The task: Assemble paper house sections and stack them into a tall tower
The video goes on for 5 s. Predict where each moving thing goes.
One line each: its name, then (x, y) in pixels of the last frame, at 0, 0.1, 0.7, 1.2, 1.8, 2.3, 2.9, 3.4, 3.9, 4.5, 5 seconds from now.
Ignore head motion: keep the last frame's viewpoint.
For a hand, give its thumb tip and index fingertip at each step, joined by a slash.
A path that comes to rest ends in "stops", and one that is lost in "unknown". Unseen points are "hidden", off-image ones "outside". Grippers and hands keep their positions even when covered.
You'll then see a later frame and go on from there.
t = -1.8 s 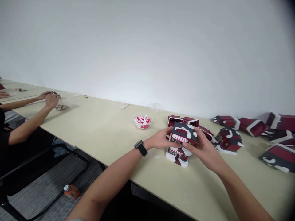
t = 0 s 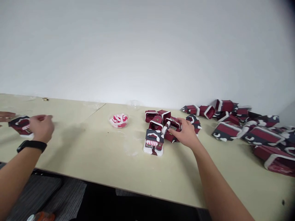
maroon paper house with snowy roof: (172, 130) (171, 130) (172, 126) (168, 118) (178, 115) (175, 118) (174, 117) (167, 119) (164, 121) (172, 119) (173, 121)
red and white striped awning: hidden hidden hidden hidden hidden hidden (144, 115) (153, 121) (158, 120) (167, 117) (164, 120)
right hand: (170, 129)/(175, 120) (169, 130)/(175, 122) (171, 133)/(173, 119) (165, 125)/(188, 104) (174, 117)/(180, 113) (172, 118)/(178, 115) (167, 121)/(179, 113) (159, 126)/(172, 114) (155, 128)/(165, 115) (162, 123)/(166, 115) (159, 126)/(165, 114)

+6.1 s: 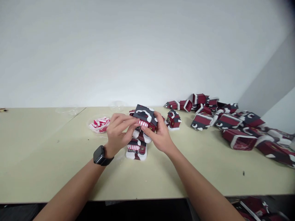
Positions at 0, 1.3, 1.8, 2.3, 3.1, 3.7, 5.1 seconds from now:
maroon paper house with snowy roof: (144, 122) (134, 129) (134, 132) (134, 133) (131, 135) stops
maroon paper house with snowy roof: (174, 120) (174, 120) (174, 120) (174, 120) (173, 120) (175, 112) (159, 113)
red and white striped awning: (142, 123) (134, 132) (134, 133) (134, 134) (127, 134) stops
left hand: (137, 123)/(139, 119) (132, 131)/(135, 119) (131, 134)/(135, 121) (133, 134)/(136, 123) (99, 111)/(102, 115) (102, 125)/(99, 127) (109, 111)/(111, 110)
right hand: (142, 127)/(149, 113) (133, 134)/(138, 118) (131, 135)/(137, 121) (132, 135)/(137, 123) (170, 119)/(179, 112) (171, 115)/(183, 107) (156, 119)/(172, 106)

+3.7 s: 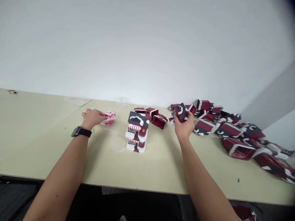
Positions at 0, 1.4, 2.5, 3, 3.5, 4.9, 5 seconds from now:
maroon paper house with snowy roof: (180, 114) (168, 112) (165, 115) (164, 118) (161, 117) (167, 117) (160, 107)
red and white striped awning: hidden (120, 105) (138, 101) (154, 106) (168, 110) (165, 118) (157, 107)
left hand: (108, 118)/(104, 119) (119, 104)/(121, 104) (141, 103)/(145, 92) (171, 109)/(166, 116) (163, 107)/(167, 114) (172, 121)/(168, 102) (163, 109)/(158, 92)
right hand: (176, 116)/(188, 110) (164, 117)/(180, 107) (162, 118)/(175, 107) (165, 114)/(169, 104) (164, 115)/(166, 104) (172, 121)/(176, 101) (178, 117)/(182, 98)

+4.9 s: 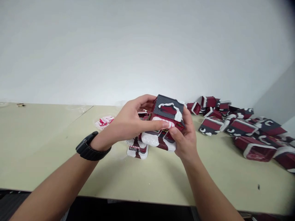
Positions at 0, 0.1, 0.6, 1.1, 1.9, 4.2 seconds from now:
maroon paper house with snowy roof: (165, 122) (155, 111) (138, 111) (137, 112) (130, 114) hidden
red and white striped awning: (164, 122) (153, 112) (135, 110) (134, 111) (129, 112) hidden
left hand: (171, 126)/(165, 104) (158, 113)/(153, 94) (139, 110)/(138, 99) (136, 110)/(134, 100) (137, 120)/(133, 99) unknown
right hand: (171, 126)/(175, 103) (179, 121)/(181, 98) (169, 117)/(166, 106) (149, 128)/(153, 112) (140, 134)/(142, 127) (165, 125)/(165, 128)

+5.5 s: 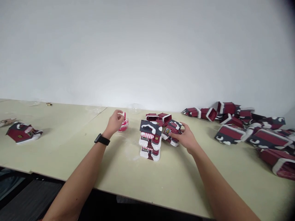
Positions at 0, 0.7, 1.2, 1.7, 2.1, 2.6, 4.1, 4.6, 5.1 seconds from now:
maroon paper house with snowy roof: (172, 133) (180, 120) (170, 114) (152, 116) stops
red and white striped awning: (124, 115) (134, 118) (130, 119) (131, 114) (135, 112) (138, 112) (153, 115) (153, 115) (150, 114)
left hand: (124, 118)/(124, 114) (134, 118)/(134, 118) (131, 121)/(128, 120) (131, 112)/(130, 118) (136, 112)/(133, 114) (145, 113)/(139, 110) (150, 117)/(150, 118) (149, 118)/(155, 118) (145, 119)/(153, 117)
right hand: (169, 132)/(179, 122) (176, 120)/(187, 116) (166, 118)/(183, 101) (148, 120)/(159, 103) (151, 122)/(160, 105) (151, 121)/(161, 104) (154, 120)/(160, 103) (160, 115)/(159, 103) (152, 122)/(160, 102)

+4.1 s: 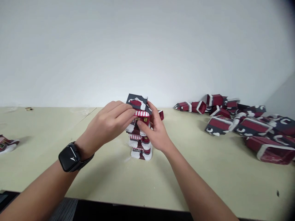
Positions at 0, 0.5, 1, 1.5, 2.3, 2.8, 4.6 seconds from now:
red and white striped awning: (142, 114) (141, 114) (138, 113) (135, 113) (137, 112) (137, 111) (139, 111)
left hand: (134, 117)/(135, 118) (134, 118)/(140, 117) (130, 119)/(138, 116) (128, 117)/(136, 117) (134, 110)/(136, 104) (132, 111)/(134, 104) (108, 124)/(110, 121)
right hand: (139, 120)/(146, 100) (146, 114)/(145, 100) (137, 122)/(146, 99) (138, 114)/(144, 103) (139, 112)/(145, 103) (159, 106)/(156, 101) (148, 132)/(150, 123)

